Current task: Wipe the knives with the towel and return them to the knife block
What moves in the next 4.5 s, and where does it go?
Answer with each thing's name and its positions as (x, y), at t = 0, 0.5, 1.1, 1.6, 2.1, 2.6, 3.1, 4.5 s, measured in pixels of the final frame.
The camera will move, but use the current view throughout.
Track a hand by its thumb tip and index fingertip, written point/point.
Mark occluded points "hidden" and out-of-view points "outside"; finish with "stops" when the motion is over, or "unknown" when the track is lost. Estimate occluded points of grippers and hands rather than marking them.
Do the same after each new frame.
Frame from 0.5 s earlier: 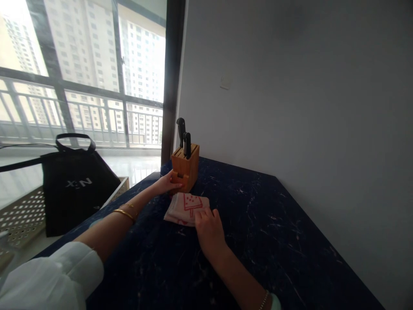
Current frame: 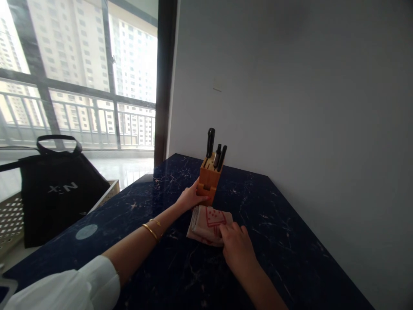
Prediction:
wooden knife block: (209, 182) (234, 185) (239, 183) stops
black-handled cleaver: (210, 148) (235, 153) (241, 154) (241, 154) (241, 154) (241, 154) (240, 152) hidden
pink towel with red pattern: (209, 225) (221, 231) (230, 226) stops
left hand: (208, 198)/(204, 181) (234, 202)/(220, 179) (238, 201)/(225, 179) (238, 201)/(226, 178) (237, 199)/(228, 178) (238, 157)/(234, 149) (247, 156)/(242, 153) unknown
right hand: (230, 238)/(220, 236) (236, 237)/(228, 231) (246, 234)/(238, 227) (237, 233)/(233, 222) (236, 235)/(231, 225) stops

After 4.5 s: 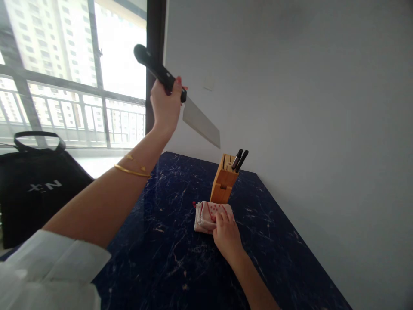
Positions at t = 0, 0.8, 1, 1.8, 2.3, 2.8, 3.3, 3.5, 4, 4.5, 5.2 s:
black-handled cleaver: hidden (175, 213) (182, 215) (203, 217) (197, 231) (196, 251) (199, 235) (201, 234) (201, 217) (200, 217) (202, 220)
pink towel with red pattern: (212, 217) (229, 214) (237, 217) (242, 221) (246, 226) (247, 225) (248, 227) (250, 227) (250, 228) (247, 229) (240, 228)
right hand: (218, 226)/(213, 218) (226, 223)/(228, 212) (238, 225)/(238, 214) (243, 213)/(244, 213) (253, 212)/(252, 212) (251, 211)/(251, 211) (250, 208)/(246, 216) (254, 213)/(253, 212) (257, 217)/(256, 211) (249, 218)/(248, 220) (238, 208)/(240, 205)

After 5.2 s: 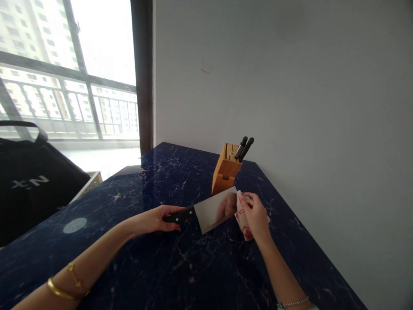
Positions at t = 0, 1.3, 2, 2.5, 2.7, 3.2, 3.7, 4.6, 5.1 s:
black-handled cleaver: (206, 212) (210, 208) (210, 207) (211, 205) (210, 205) (209, 203) (211, 201) (213, 210) (213, 211)
pink towel with red pattern: (245, 218) (244, 220) (236, 228) (236, 228) (235, 222) (230, 219) (229, 220) (226, 216) (226, 215)
left hand: (181, 228)/(192, 212) (192, 221)/(190, 212) (191, 221)/(194, 213) (192, 221)/(193, 209) (192, 220)/(193, 210) (193, 221)/(196, 212) (193, 222)/(196, 213) stops
right hand: (243, 198)/(244, 195) (242, 207)/(242, 204) (237, 208)/(234, 211) (237, 213)/(236, 210) (237, 206)/(237, 201) (213, 206)/(209, 203) (206, 211)/(202, 211) (224, 201)/(222, 201) (228, 198)/(226, 199)

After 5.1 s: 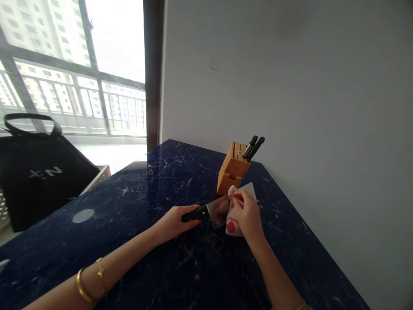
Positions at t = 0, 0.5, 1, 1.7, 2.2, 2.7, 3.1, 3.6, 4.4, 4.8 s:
pink towel with red pattern: (233, 214) (255, 210) (251, 216) (240, 226) (245, 227) (239, 227) (238, 228) (238, 227) (235, 215) (252, 211)
right hand: (235, 197)/(233, 198) (259, 189)/(263, 189) (255, 198)/(258, 195) (236, 208)/(232, 205) (221, 218)/(217, 218) (217, 212)/(215, 215) (216, 213)/(214, 217) (217, 214)/(215, 216) (237, 195)/(238, 191) (258, 189)/(262, 188)

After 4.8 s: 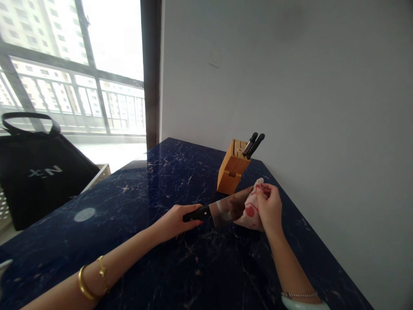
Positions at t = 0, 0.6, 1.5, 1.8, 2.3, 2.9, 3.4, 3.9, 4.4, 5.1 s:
black-handled cleaver: (221, 210) (220, 208) (222, 202) (222, 201) (221, 202) (219, 201) (219, 204) (219, 205) (219, 204) (218, 208)
pink towel with red pattern: (252, 208) (238, 223) (239, 226) (240, 226) (242, 227) (244, 226) (248, 228) (250, 229) (247, 230) (246, 234)
right hand: (258, 187)/(262, 185) (234, 203)/(232, 200) (217, 210)/(214, 213) (216, 211)/(213, 215) (218, 219)/(216, 221) (219, 218)/(215, 218) (223, 224)/(218, 225) (225, 226)/(220, 227) (221, 223)/(217, 225) (230, 218)/(228, 220)

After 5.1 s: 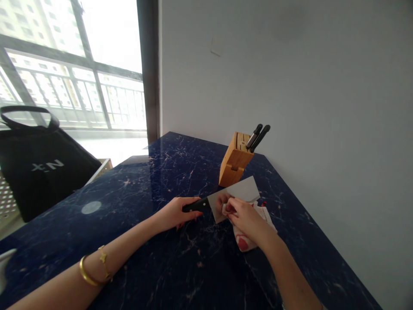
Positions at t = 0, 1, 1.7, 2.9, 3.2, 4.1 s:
pink towel with red pattern: (248, 227) (251, 223) (249, 216) (258, 215) (257, 215) (254, 213)
right hand: (232, 212)/(230, 214) (233, 208)/(229, 208) (244, 198)/(242, 196) (256, 197)/(258, 198) (257, 197)/(260, 198) (255, 195)/(256, 194)

